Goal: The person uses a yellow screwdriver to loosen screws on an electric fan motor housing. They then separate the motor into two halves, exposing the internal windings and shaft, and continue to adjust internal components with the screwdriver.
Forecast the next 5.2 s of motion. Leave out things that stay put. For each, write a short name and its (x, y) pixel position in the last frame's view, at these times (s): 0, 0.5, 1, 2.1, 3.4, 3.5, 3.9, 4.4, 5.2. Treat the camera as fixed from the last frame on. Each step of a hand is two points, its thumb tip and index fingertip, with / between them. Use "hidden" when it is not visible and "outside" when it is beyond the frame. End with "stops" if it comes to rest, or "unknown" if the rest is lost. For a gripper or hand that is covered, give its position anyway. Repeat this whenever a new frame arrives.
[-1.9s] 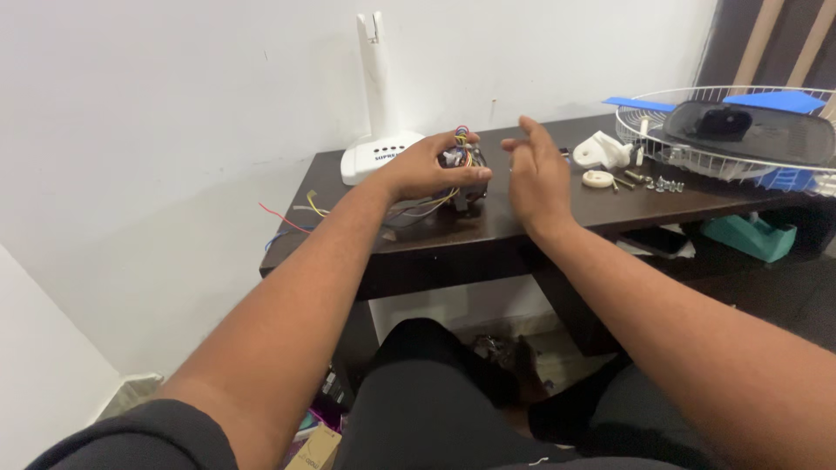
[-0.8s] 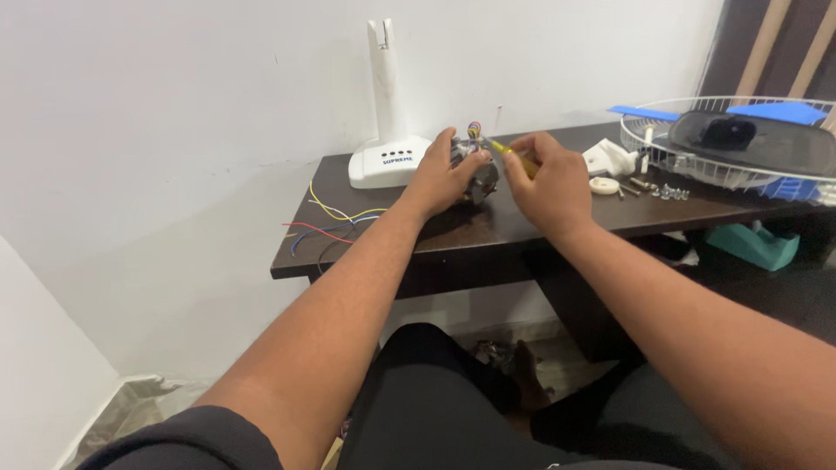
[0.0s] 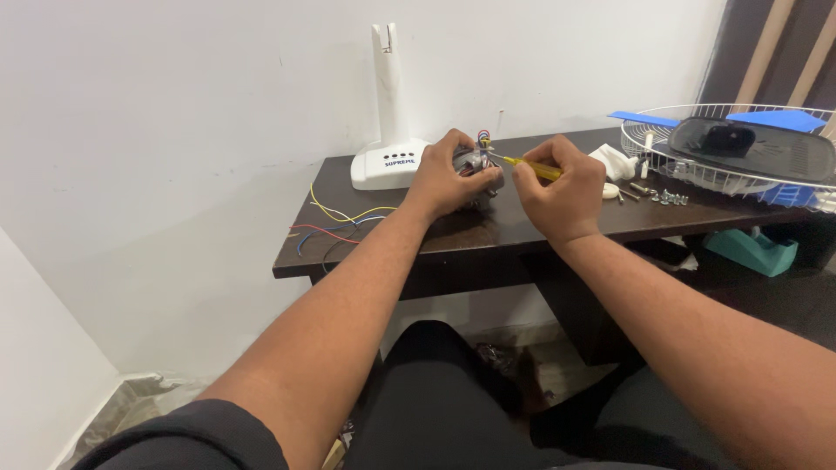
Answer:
left hand: (497, 175)/(470, 153) (495, 174)/(471, 147) (493, 183)/(468, 152) (481, 162)/(486, 149) (476, 148)/(478, 146) stops
right hand: (523, 163)/(531, 163) (519, 165)/(526, 164) (521, 156)/(524, 171) (517, 157)/(524, 161) (504, 153)/(514, 151) (518, 150)/(525, 166) (523, 148)/(526, 155) (525, 159)/(531, 171) (514, 157)/(526, 160)

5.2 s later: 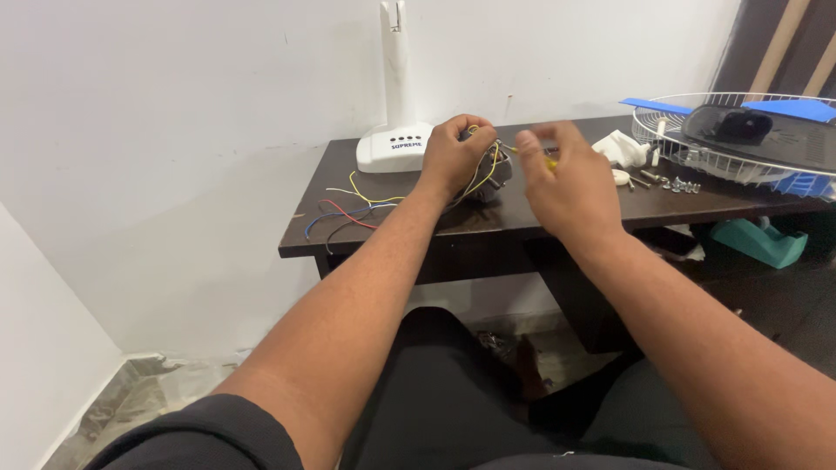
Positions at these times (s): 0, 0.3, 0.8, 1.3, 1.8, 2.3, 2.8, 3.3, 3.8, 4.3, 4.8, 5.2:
yellow screwdriver: (538, 158) (531, 160) (540, 159) (537, 157) (536, 152) (520, 175) hidden hidden hidden (523, 182) stops
right hand: (525, 141)/(537, 144) (514, 162)/(523, 150) (519, 142)/(534, 135) (534, 146)/(539, 166) (520, 151)/(523, 142) (520, 179)/(523, 176) (501, 141)/(510, 151) (528, 144)/(511, 137) (506, 140)/(514, 150) (504, 140)/(513, 146) (503, 146)/(523, 153) (505, 144)/(516, 154)

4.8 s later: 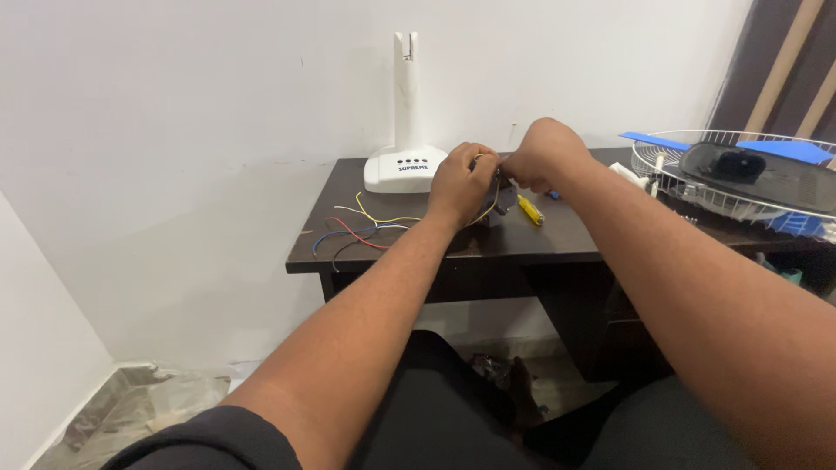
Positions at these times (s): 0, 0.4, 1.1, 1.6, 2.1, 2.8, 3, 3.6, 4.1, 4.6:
right hand: (508, 172)/(527, 181) (510, 171)/(520, 181) (522, 165)/(515, 168) (504, 169)/(518, 176) (516, 171)/(521, 166) (512, 159)/(524, 171) (508, 169)/(518, 177) (509, 174)/(516, 178) (528, 158)/(518, 172) (512, 171)/(519, 174)

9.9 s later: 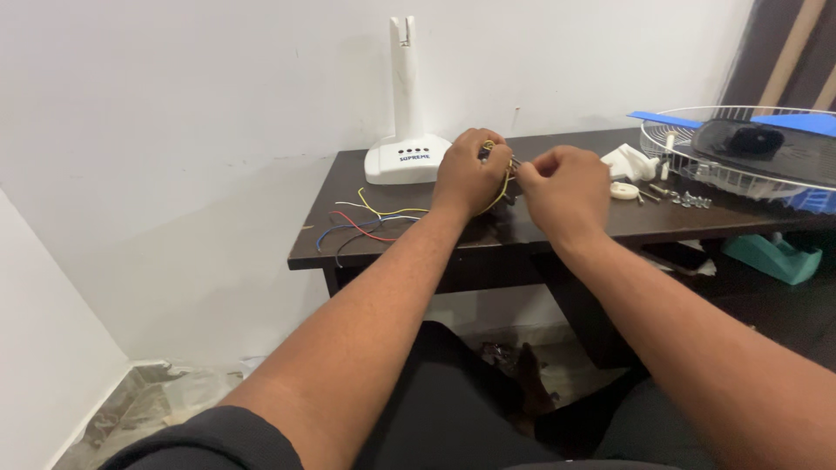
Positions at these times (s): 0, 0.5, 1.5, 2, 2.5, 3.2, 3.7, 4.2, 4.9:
grey fan motor with colored wires: (498, 184) (489, 183) (482, 192) (466, 193) (468, 179) (473, 186) stops
yellow screwdriver: hidden (534, 194) (534, 194) (534, 194) (540, 186) (565, 165) (535, 181) (536, 178) (548, 175)
long metal screw: (516, 163) (657, 185) (646, 202) (646, 202) (646, 202) (646, 202) hidden hidden hidden
left hand: (503, 149)/(500, 149) (491, 140)/(498, 140) (560, 181)/(507, 165) (497, 189)/(467, 167) (487, 170)/(455, 152) (499, 192)/(458, 155) (498, 193)/(466, 156) stops
right hand: (524, 165)/(532, 172) (662, 191)/(669, 197) (544, 196)/(558, 189) (533, 205)/(503, 188) (519, 190)/(536, 180) (562, 154)/(562, 162) (551, 170)/(546, 170) (554, 159)/(545, 171) (541, 167)/(544, 169)

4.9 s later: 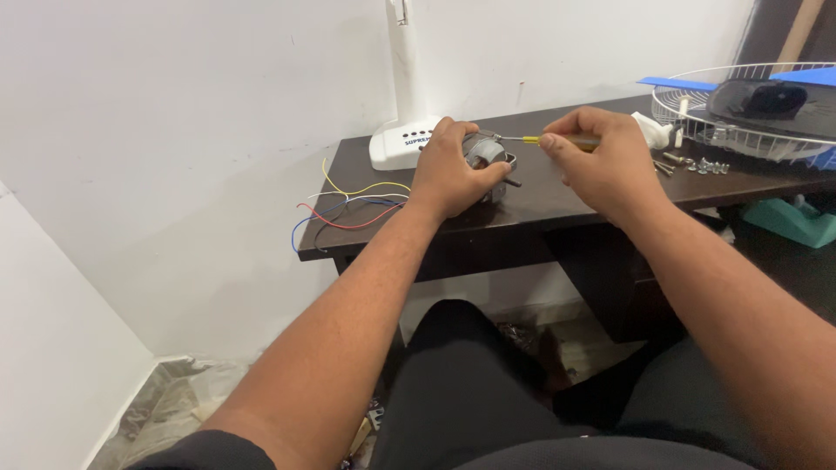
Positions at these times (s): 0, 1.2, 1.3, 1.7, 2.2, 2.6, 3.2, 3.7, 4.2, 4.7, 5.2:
right hand: (545, 137)/(550, 139) (545, 144)/(559, 141) (545, 141)/(558, 149) (549, 131)/(547, 151) (552, 136)/(549, 159) (549, 138)/(554, 159) (545, 148)/(556, 153) (548, 143)/(555, 161) (557, 134)/(554, 164) (549, 145)/(553, 150) (551, 137)/(557, 136)

